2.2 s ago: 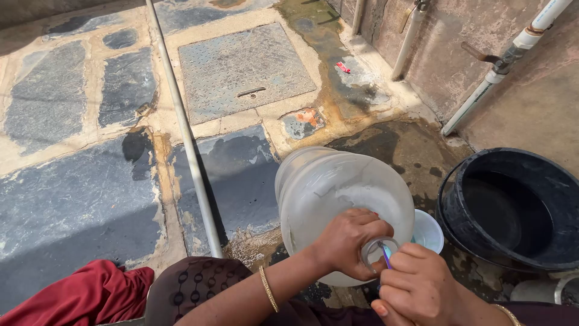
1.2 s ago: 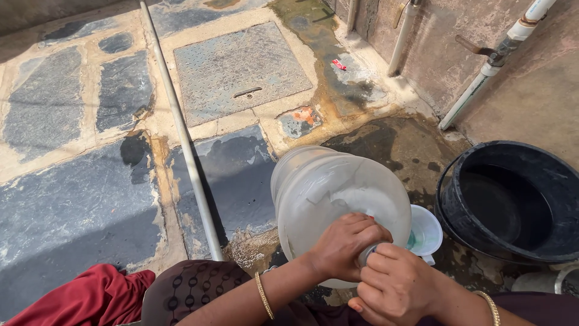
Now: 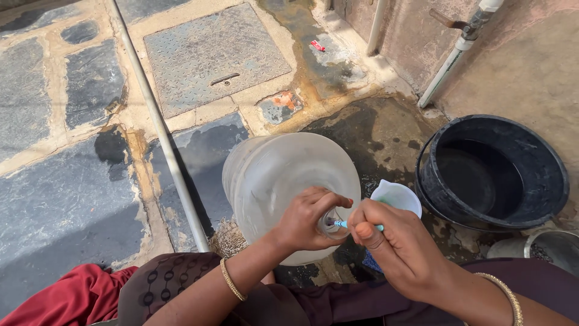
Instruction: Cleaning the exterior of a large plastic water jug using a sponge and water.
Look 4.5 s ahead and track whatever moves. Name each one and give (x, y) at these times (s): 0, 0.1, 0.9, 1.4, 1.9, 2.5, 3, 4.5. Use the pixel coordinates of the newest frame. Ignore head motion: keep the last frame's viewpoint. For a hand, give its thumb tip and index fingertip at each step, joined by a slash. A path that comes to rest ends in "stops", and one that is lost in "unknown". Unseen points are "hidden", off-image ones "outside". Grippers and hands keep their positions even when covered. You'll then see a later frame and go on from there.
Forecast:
large clear plastic water jug: (289, 193) (288, 186) (314, 177) (287, 155) (275, 136) (272, 139) (270, 133) (266, 167)
teal and purple toothbrush: (353, 225) (347, 213) (526, 200) outside outside (534, 247) stops
blue scrub sponge: (371, 261) (371, 261) (371, 261) (371, 261) (371, 261) (373, 272) (351, 209) (300, 111)
left hand: (347, 236)/(346, 206) (344, 212)/(338, 186) (343, 233)/(344, 168) (286, 161)/(288, 158) (255, 119)/(252, 115) (242, 116)/(242, 104) (276, 119)/(259, 117) (229, 104)/(229, 101)
right hand: (363, 225)/(365, 239) (358, 217)/(356, 228) (328, 210)/(339, 207) (576, 161)/(578, 183) outside (379, 269)/(379, 261) (359, 202)/(352, 200) (303, 118)/(301, 105)

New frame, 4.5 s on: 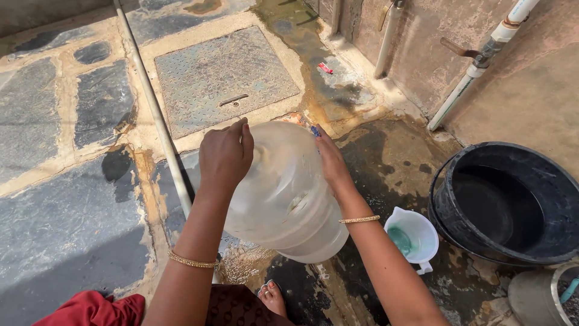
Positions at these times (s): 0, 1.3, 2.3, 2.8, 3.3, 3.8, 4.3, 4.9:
large clear plastic water jug: (282, 192) (284, 177) (289, 177) (279, 180) (274, 182) (273, 183) (269, 188) (265, 194)
blue scrub sponge: (316, 132) (257, 191) (259, 203) (284, 221) (304, 200) (308, 185) (304, 215) (334, 197)
left hand: (246, 127)/(246, 123) (258, 123)/(245, 102) (260, 125)/(252, 103) (231, 123)/(230, 109) (212, 129)/(217, 118) (205, 130)/(212, 120) (195, 138)/(206, 131) (189, 147)/(204, 141)
right hand: (320, 140)/(317, 126) (265, 202)/(261, 183) (260, 238)/(253, 206) (282, 242)/(295, 209) (293, 226)/(313, 187) (290, 216)/(308, 175) (289, 239)/(309, 204) (322, 214)/(332, 189)

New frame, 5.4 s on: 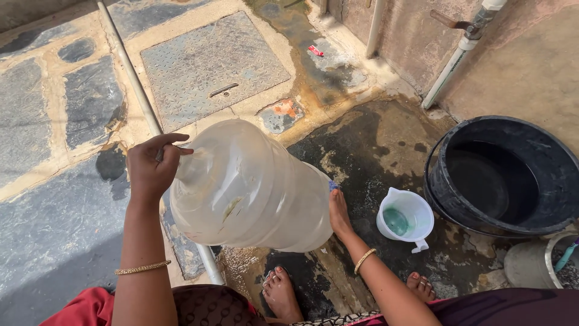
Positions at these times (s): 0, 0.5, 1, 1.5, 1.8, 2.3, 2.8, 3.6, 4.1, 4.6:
large clear plastic water jug: (251, 188) (253, 188) (273, 192) (279, 188) (285, 182) (280, 184) (286, 180) (282, 180) (278, 185) (278, 183)
blue scrub sponge: (333, 187) (345, 188) (357, 188) (350, 183) (350, 175) (334, 185) (287, 219) (338, 189) (352, 184) (350, 184)
left hand: (168, 146)/(184, 140) (161, 145)/(176, 139) (198, 154)/(187, 139) (198, 150)/(196, 138) (197, 152)/(194, 140) (199, 154)/(191, 140) (220, 158)/(197, 132) (224, 156)/(198, 137) (212, 163)/(190, 143) (209, 164)/(186, 145)
right hand: (328, 191)/(326, 184) (342, 199)/(334, 201) (352, 191)/(352, 181) (347, 191)/(349, 178) (341, 189)/(349, 169) (321, 204)/(334, 178) (269, 255)/(282, 218) (322, 207)/(340, 184) (338, 192)/(356, 179) (334, 193)/(349, 181)

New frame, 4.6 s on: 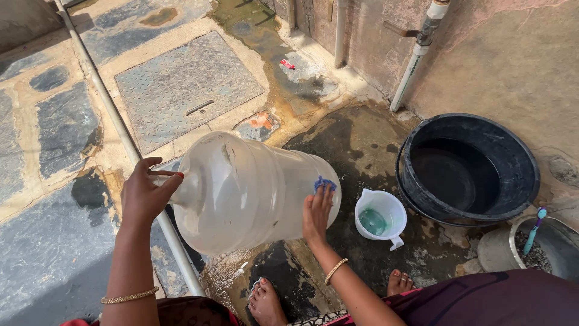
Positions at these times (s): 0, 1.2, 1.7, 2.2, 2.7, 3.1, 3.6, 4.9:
large clear plastic water jug: (253, 192) (246, 179) (232, 183) (231, 184) (233, 184) (231, 183) (246, 177) (230, 189)
blue scrub sponge: (324, 187) (265, 200) (251, 163) (229, 182) (233, 169) (228, 163) (198, 205) (308, 193)
left hand: (181, 180)/(157, 163) (161, 166)/(164, 162) (157, 153)/(160, 147) (168, 151)/(173, 146) (188, 145)/(193, 140) (187, 146)/(192, 140) (178, 148)/(187, 142) (161, 156)/(169, 146)
right hand: (309, 197)/(324, 184) (257, 237)/(270, 194) (239, 208)/(249, 163) (224, 226)/(219, 185) (210, 205)/(222, 163) (226, 191)/(222, 174) (209, 233)/(189, 211) (297, 202)/(312, 186)

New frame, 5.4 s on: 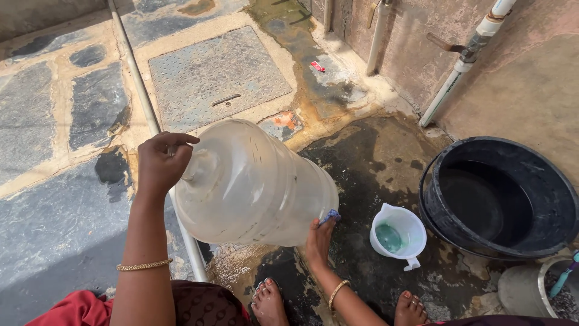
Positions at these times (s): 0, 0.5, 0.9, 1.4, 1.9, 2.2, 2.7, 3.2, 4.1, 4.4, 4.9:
large clear plastic water jug: (255, 186) (254, 183) (253, 186) (261, 191) (262, 189) (261, 186) (268, 185) (270, 182) (266, 184) stops
blue scrub sponge: (329, 217) (317, 206) (333, 230) (326, 202) (322, 198) (335, 210) (281, 235) (278, 229) (270, 229) (270, 158) (266, 158)
left hand: (183, 148)/(194, 140) (183, 147)/(194, 141) (185, 151)/(196, 146) (196, 153)/(187, 143) (193, 152)/(183, 144) (191, 148)/(193, 137) (209, 151)/(214, 140) (211, 146)/(216, 138) (216, 141)/(218, 135) (214, 142)/(216, 133) (227, 136)/(226, 132)
right hand: (317, 220)/(334, 215) (299, 222)/(319, 205) (344, 218)/(342, 217) (315, 214)/(326, 202) (315, 214)/(324, 197) (317, 224)/(335, 209) (275, 260)/(277, 233) (263, 264)/(278, 224) (256, 267)/(255, 233) (256, 189)/(257, 155) (246, 193)/(252, 160)

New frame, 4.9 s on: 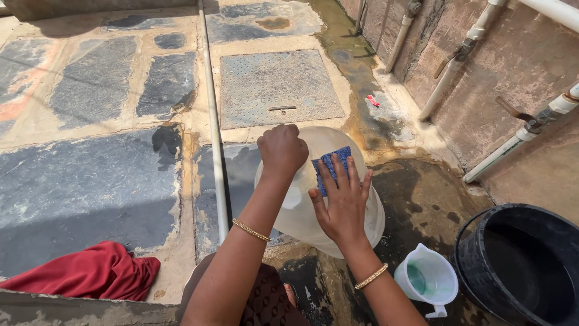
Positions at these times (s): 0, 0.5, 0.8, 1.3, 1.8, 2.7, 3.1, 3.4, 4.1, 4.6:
large clear plastic water jug: (318, 190) (324, 189) (329, 193) (322, 195) (332, 193) (320, 197) (317, 199) (321, 212) stops
blue scrub sponge: (333, 168) (305, 183) (329, 186) (371, 192) (375, 210) (339, 232) (370, 265) (384, 223) (345, 217) (345, 221)
left hand: (295, 141)/(294, 138) (297, 140)/(294, 139) (307, 141)/(304, 140) (306, 148)/(309, 138) (313, 159)/(320, 141) (276, 155)/(284, 150) (266, 156)/(272, 150) (281, 160)/(269, 147) (274, 149)/(265, 149) (275, 154)/(265, 151)
right hand: (308, 196)/(318, 167) (293, 204)/(293, 189) (273, 242)/(264, 226) (354, 212)/(357, 193) (347, 227)/(377, 203) (320, 261)/(344, 228) (397, 248)/(369, 246) (381, 228)/(382, 221) (339, 247)/(351, 206) (329, 251)/(350, 215)

